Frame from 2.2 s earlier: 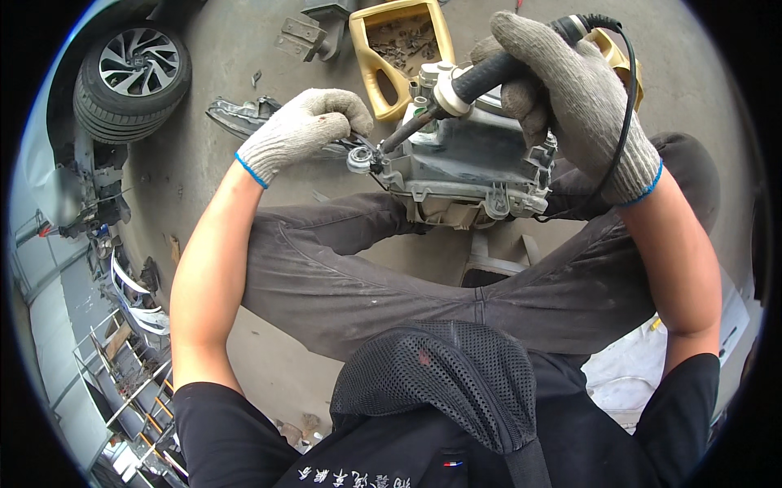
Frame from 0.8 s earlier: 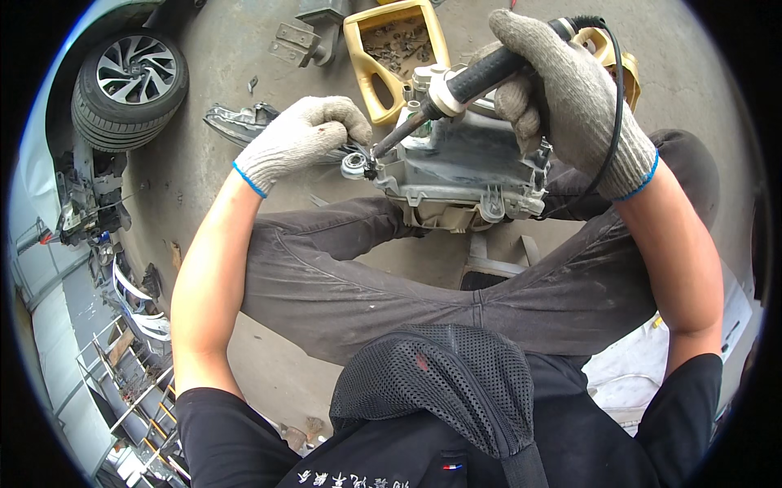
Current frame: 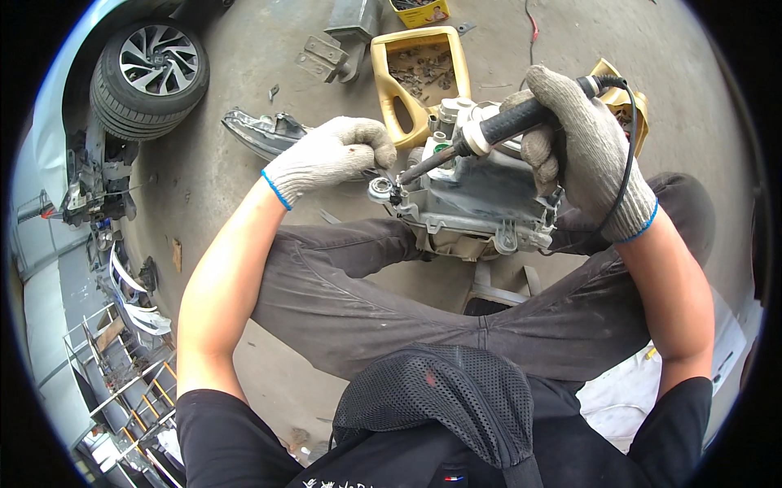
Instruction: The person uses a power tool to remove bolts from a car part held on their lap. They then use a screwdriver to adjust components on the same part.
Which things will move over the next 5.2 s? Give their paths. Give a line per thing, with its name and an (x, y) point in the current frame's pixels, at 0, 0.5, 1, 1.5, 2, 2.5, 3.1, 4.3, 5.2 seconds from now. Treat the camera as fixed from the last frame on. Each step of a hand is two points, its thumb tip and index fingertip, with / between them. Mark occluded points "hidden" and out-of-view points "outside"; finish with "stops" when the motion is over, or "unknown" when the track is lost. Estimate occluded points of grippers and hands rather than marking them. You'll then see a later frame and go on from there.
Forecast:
right hand: (534, 73)/(513, 112) (534, 74)/(511, 112) (532, 76)/(509, 115) (530, 76)/(506, 115) (529, 79)/(505, 117) (530, 79)/(504, 117) (528, 79)/(504, 114) (521, 78)/(504, 114) (523, 72)/(497, 104)

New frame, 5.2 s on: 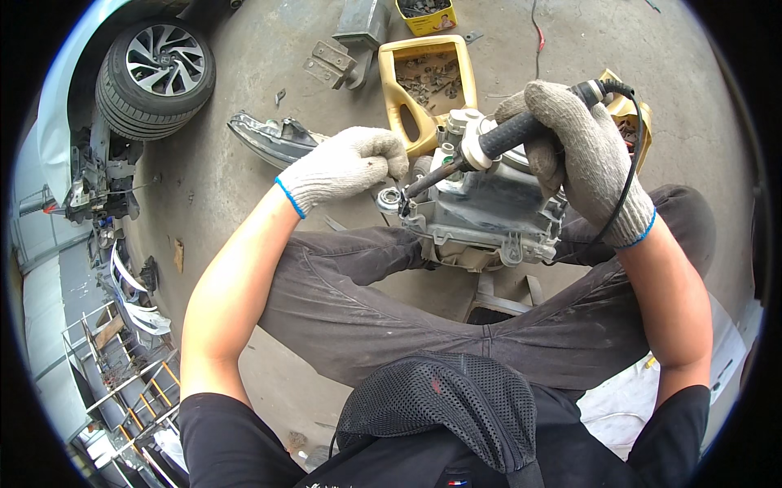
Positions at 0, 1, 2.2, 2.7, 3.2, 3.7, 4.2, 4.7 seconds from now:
right hand: (534, 87)/(507, 117) (546, 80)/(516, 113) (536, 90)/(505, 117) (539, 105)/(515, 113) (538, 120)/(509, 113) (539, 121)/(509, 116) (543, 117)/(511, 119) (546, 108)/(511, 117)

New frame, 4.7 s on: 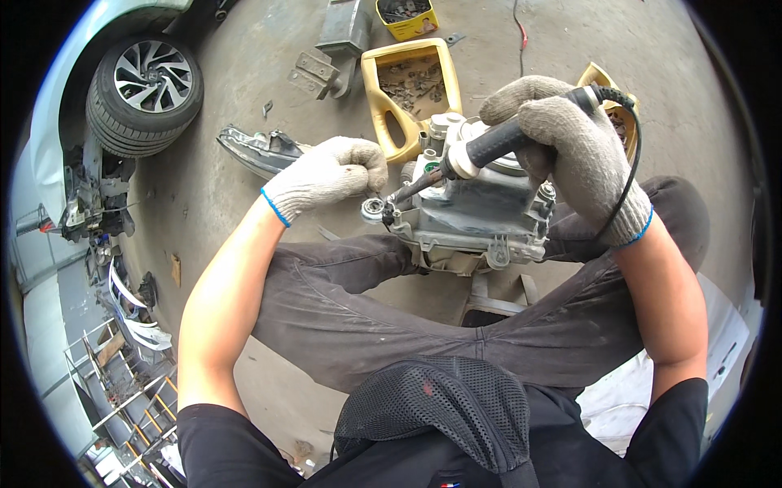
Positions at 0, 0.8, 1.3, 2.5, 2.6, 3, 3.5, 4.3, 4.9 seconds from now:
black and white soldering iron: (480, 151) (474, 164) (469, 188) (470, 176) (470, 172) (476, 158) stops
right hand: (523, 110)/(489, 120) (511, 128)/(483, 129) (495, 183)/(480, 158) (505, 142)/(483, 134) (507, 133)/(484, 134) (509, 119)/(493, 122) (496, 121)/(483, 129) (497, 120)/(483, 130) (502, 113)/(486, 128)

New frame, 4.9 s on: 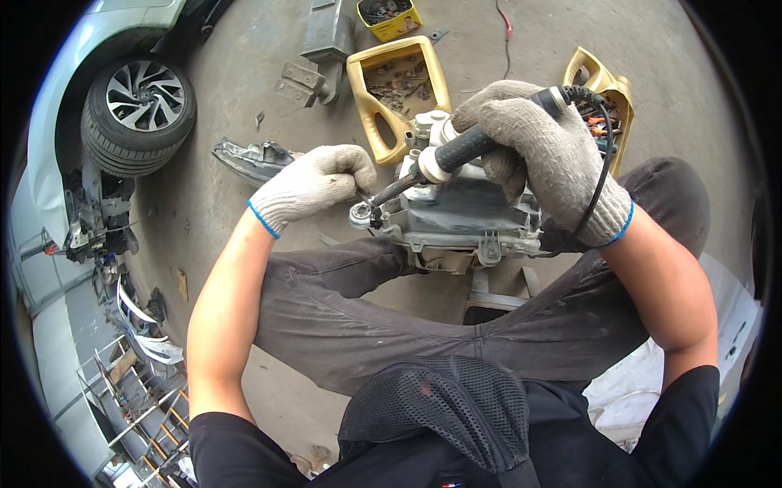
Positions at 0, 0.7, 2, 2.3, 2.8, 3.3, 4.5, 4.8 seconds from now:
thin black plastic welding rod: (359, 193) (362, 193) (369, 192) stops
left hand: (356, 190)/(363, 186) (357, 189)/(366, 183) (356, 186)/(371, 184) stops
right hand: (478, 107)/(464, 124) (484, 111)/(461, 121) (496, 129)/(469, 131) (498, 126)/(475, 131) (505, 131)/(477, 128) (504, 127)/(477, 128) (496, 127)/(476, 134) (497, 135)/(476, 138)

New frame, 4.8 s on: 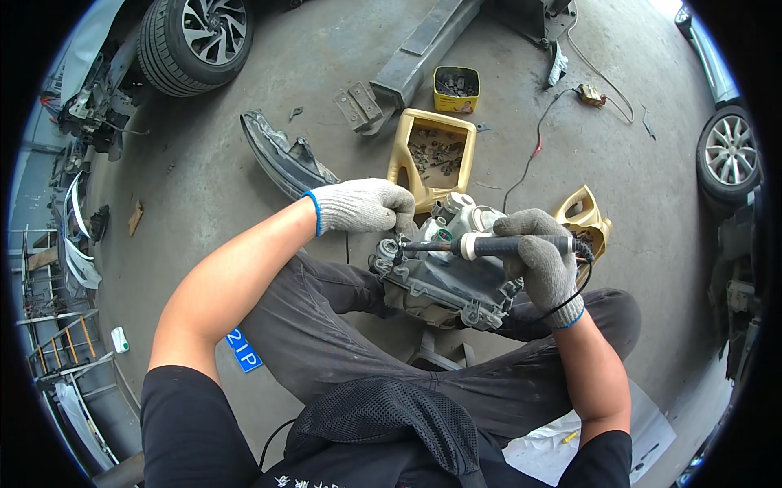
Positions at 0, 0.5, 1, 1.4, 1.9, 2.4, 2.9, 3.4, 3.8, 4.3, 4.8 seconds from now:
thin black plastic welding rod: (395, 231) (395, 231) (395, 230) (394, 230) (391, 231) (385, 231) stops
left hand: (391, 224)/(398, 228) (392, 223)/(398, 228) (389, 222)/(396, 228) (390, 222)/(396, 227) (386, 223)/(393, 226) (382, 225)/(387, 226) (378, 225)/(389, 227) (361, 222)/(376, 221) (362, 222)/(379, 223) stops

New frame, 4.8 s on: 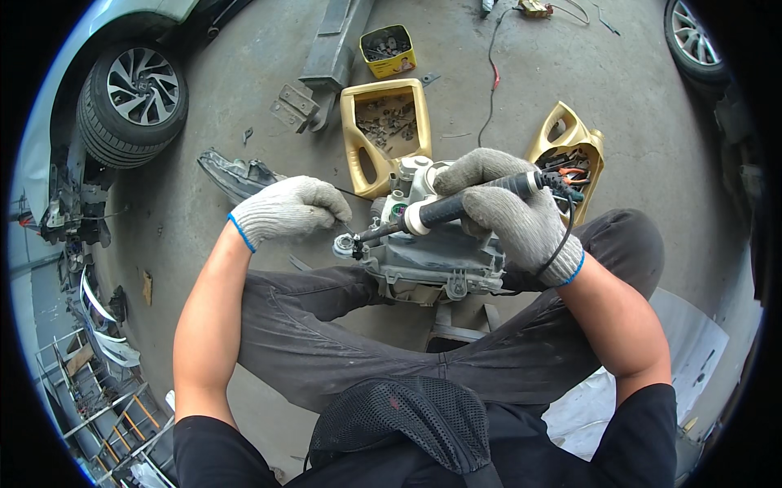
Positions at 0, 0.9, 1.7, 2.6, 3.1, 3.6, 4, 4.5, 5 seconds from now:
right hand: (465, 196)/(440, 184) (469, 211)/(447, 192) (471, 203)/(443, 186) (466, 199)/(444, 183) (465, 200)/(442, 184) (459, 215)/(444, 196) (468, 208)/(443, 188) (458, 212)/(445, 196) (456, 214)/(443, 197)

